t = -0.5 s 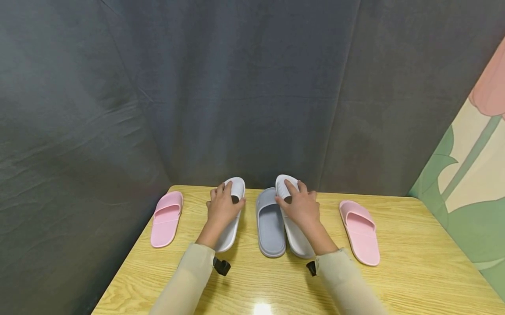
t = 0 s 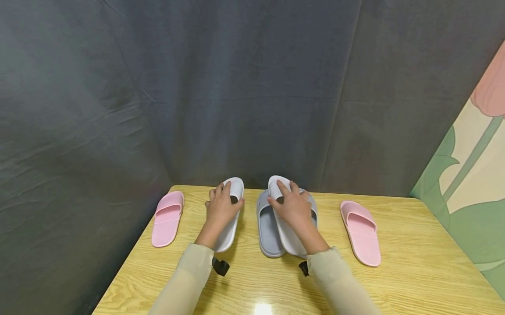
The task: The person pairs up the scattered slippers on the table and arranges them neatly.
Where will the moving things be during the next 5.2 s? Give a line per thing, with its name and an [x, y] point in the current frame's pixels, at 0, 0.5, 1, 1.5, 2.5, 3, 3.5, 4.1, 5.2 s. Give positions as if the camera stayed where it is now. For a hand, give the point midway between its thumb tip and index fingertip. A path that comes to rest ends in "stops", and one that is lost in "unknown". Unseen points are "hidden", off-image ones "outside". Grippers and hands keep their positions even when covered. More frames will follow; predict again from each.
white slipper: [228, 214] [226, 215] [222, 215] [218, 216] [213, 218] [211, 218] [209, 219] [207, 222] [209, 224]
white slipper: [287, 215] [280, 215] [271, 215] [263, 216] [251, 216] [246, 216] [243, 219] [239, 221] [239, 222]
left hand: [242, 190] [240, 190] [237, 191] [233, 191] [227, 192] [224, 192] [221, 194] [220, 196] [221, 199]
right hand: [279, 190] [272, 190] [263, 190] [255, 190] [245, 190] [239, 190] [236, 192] [234, 196] [235, 197]

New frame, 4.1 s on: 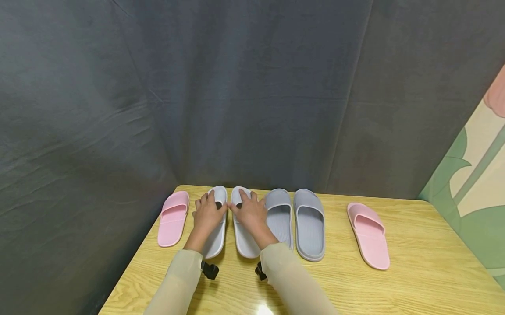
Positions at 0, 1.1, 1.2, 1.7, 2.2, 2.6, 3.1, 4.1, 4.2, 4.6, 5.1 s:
left hand: [225, 197] [226, 200] [227, 200] [228, 199] [230, 200] [229, 200] [229, 201] [226, 198] [224, 198] [218, 198] [211, 198]
right hand: [240, 196] [241, 198] [240, 197] [240, 197] [244, 199] [243, 200] [244, 200] [251, 197] [253, 196] [258, 194] [263, 194]

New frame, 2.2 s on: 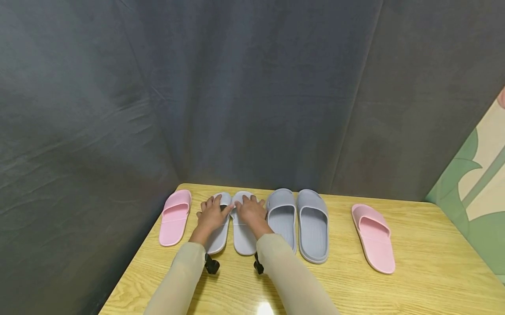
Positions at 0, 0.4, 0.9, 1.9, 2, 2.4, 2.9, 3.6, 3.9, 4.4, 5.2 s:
left hand: [232, 200] [231, 200] [231, 201] [228, 198] [226, 198] [220, 197] [213, 197] [203, 197] [200, 198] [195, 200] [193, 201]
right hand: [246, 199] [246, 200] [246, 199] [253, 197] [255, 196] [261, 194] [266, 194] [276, 194] [282, 195] [291, 196] [306, 198]

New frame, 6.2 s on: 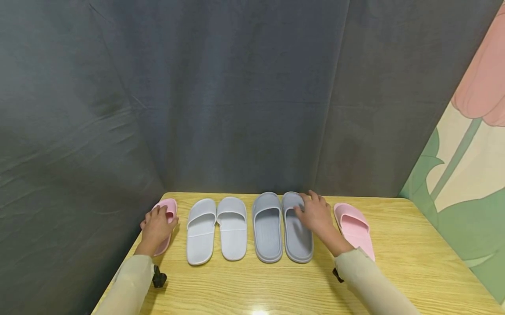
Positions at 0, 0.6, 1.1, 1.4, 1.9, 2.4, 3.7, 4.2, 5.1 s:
right hand: [305, 200] [317, 203] [324, 205] [329, 206] [339, 208] [345, 209] stops

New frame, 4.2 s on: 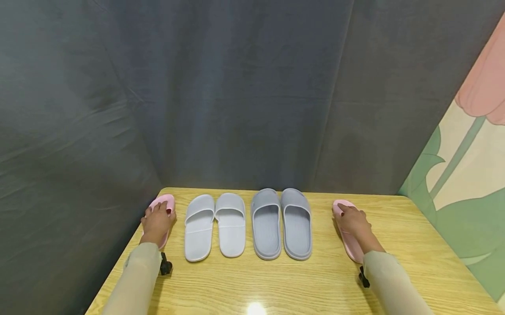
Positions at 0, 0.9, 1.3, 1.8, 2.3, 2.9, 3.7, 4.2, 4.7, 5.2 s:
pink slipper: [159, 223] [158, 223] [159, 223] [159, 222] [159, 220] [158, 219] [163, 219] [165, 220] [168, 219] [173, 219]
left hand: [175, 207] [175, 206] [175, 205] [175, 204] [175, 201] [173, 198] [178, 197] [180, 197] [183, 197] [187, 197]
right hand: [343, 208] [345, 207] [345, 206] [345, 204] [346, 201] [344, 200] [342, 199] stops

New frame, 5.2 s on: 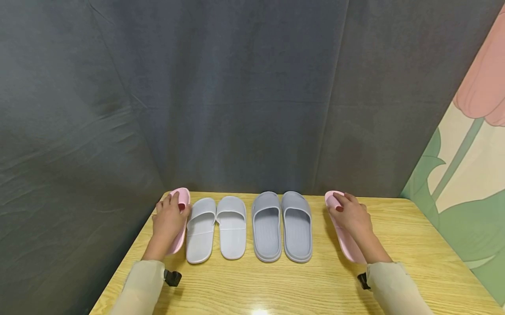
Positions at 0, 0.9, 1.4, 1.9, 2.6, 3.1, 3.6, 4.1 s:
pink slipper: [174, 221] [182, 220] [188, 220] [193, 219] [203, 219] [209, 219] [217, 218] [226, 217]
left hand: [188, 199] [196, 198] [202, 198] [207, 197] [218, 196] [224, 196] [232, 196] [240, 195]

